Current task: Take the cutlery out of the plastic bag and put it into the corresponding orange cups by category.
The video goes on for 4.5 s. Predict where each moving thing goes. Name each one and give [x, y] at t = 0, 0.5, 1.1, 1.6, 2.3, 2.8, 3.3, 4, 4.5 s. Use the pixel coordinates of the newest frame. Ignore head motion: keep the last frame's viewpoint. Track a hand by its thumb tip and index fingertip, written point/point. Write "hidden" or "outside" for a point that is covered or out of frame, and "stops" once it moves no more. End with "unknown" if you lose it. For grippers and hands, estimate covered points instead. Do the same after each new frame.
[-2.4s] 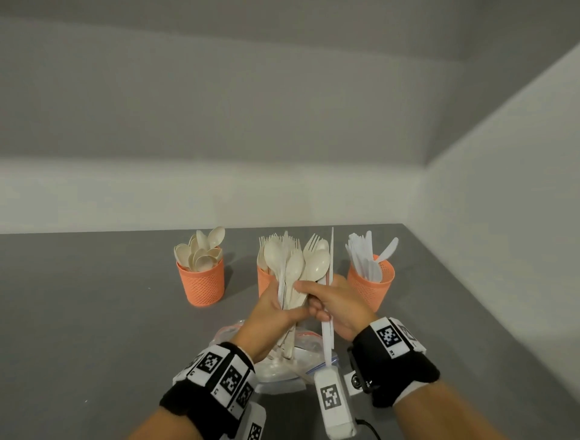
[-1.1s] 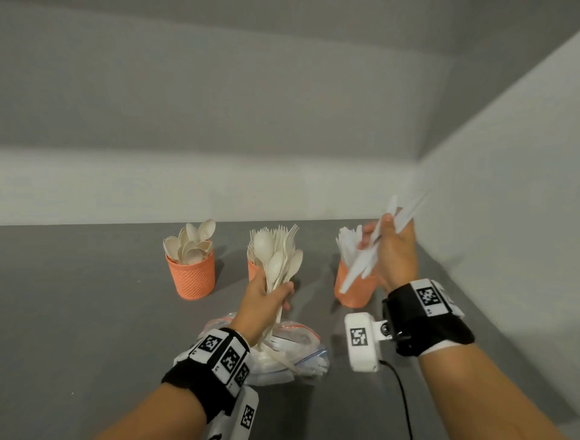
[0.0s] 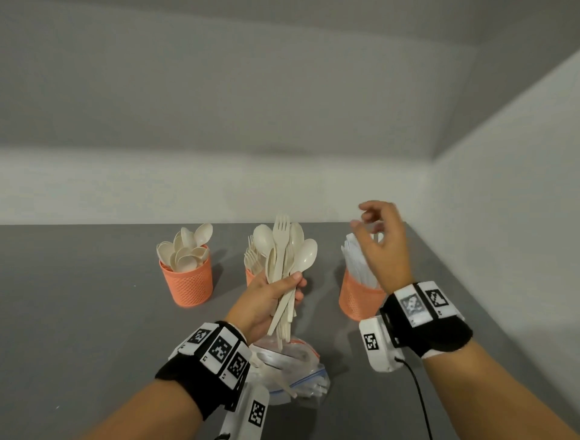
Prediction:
bunch of cream cutlery, mostly spoons: [284, 270] [266, 270] [251, 273] [258, 267] [256, 278] [239, 267] [207, 274] [172, 271] [184, 271]
bunch of cream plastic forks: hidden hidden hidden hidden [283, 279] [297, 275] [281, 267] [280, 236] [271, 244]
left hand: [301, 274]/[303, 278] [278, 266]/[291, 263] [270, 272]/[280, 272] [279, 281]/[286, 257] [268, 262]/[279, 252] [254, 266]/[260, 263] [226, 268]/[229, 274] [185, 265]/[204, 258] [201, 272]/[211, 265]
right hand: [355, 223]/[357, 209] [264, 286]/[262, 258] [285, 252]/[268, 261] [249, 259]/[260, 242] [271, 254]/[260, 255] [297, 234]/[294, 240] [277, 240]/[275, 250] [264, 227]/[278, 213] [256, 238]/[259, 221]

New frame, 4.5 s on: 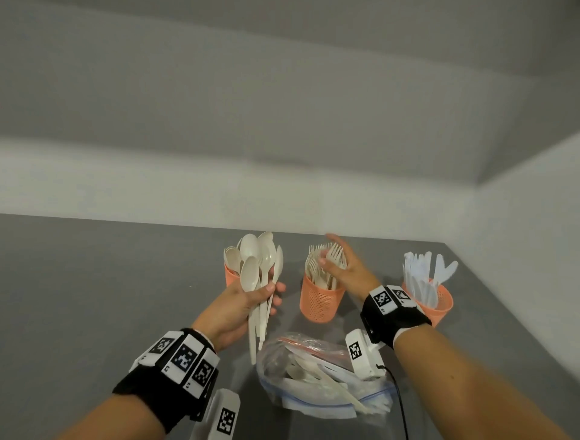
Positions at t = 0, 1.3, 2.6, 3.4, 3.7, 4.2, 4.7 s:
clear plastic zip bag: [322, 377] [322, 377] [322, 377] [314, 362] [328, 374] [327, 369] [333, 368]
bunch of cream cutlery, mostly spoons: [259, 283] [287, 219] hidden hidden hidden hidden hidden
second bunch of cutlery with cream spoons: hidden hidden [308, 371] [322, 361] [335, 363] [362, 348] [384, 340]
left hand: [276, 285]/[283, 279] [269, 285]/[239, 234] [260, 287]/[255, 290] [297, 357]/[316, 324] [324, 373]/[321, 316] [299, 346]/[302, 325] [303, 347]/[309, 313]
right hand: [321, 255]/[322, 237] [264, 216]/[280, 214] [292, 299]/[290, 306] [326, 410]/[316, 365] [320, 400]/[312, 355] [338, 375]/[341, 354] [352, 354]/[353, 345]

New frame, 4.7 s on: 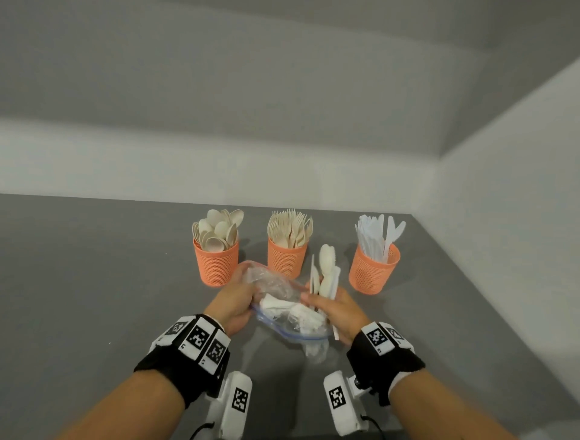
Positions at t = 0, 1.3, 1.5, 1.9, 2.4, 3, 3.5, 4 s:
clear plastic zip bag: [286, 310] [292, 340] stops
second bunch of cutlery with cream spoons: [325, 281] [300, 256] [296, 254] [290, 244] [291, 253] [290, 247] [300, 240] [313, 252]
second bunch of white plastic knives: hidden [312, 247] [306, 248] [297, 242] [307, 249] [315, 256] [336, 237] [365, 233]
left hand: [260, 293]/[266, 264] [313, 263]/[319, 275] [306, 257]/[315, 262] [301, 242]/[317, 244] [306, 250]/[319, 266] [307, 249]/[320, 252] [303, 256]/[312, 255] [316, 261]/[314, 259]
right hand: [301, 297]/[302, 289] [311, 249]/[307, 257] [313, 250]/[307, 259] [305, 248]/[304, 253] [305, 239]/[299, 249] [318, 237]/[302, 243] [314, 218]/[320, 225] [352, 225]/[349, 228]

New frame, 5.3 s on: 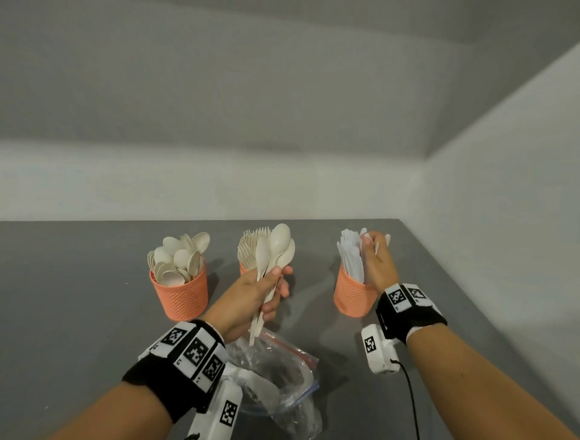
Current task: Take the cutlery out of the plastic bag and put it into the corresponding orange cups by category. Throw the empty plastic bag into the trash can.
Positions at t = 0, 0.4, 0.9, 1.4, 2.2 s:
second bunch of cutlery with cream spoons: [270, 270] [278, 265] [246, 240] [203, 240] hidden
left hand: [279, 266]/[294, 272] [305, 297]/[301, 284] [177, 267]/[137, 230] [197, 288]/[163, 240] [188, 295]/[151, 242]
right hand: [366, 235]/[360, 236] [271, 268]/[291, 229] [237, 234]/[245, 208] [188, 249]/[193, 225] [200, 235]/[213, 213]

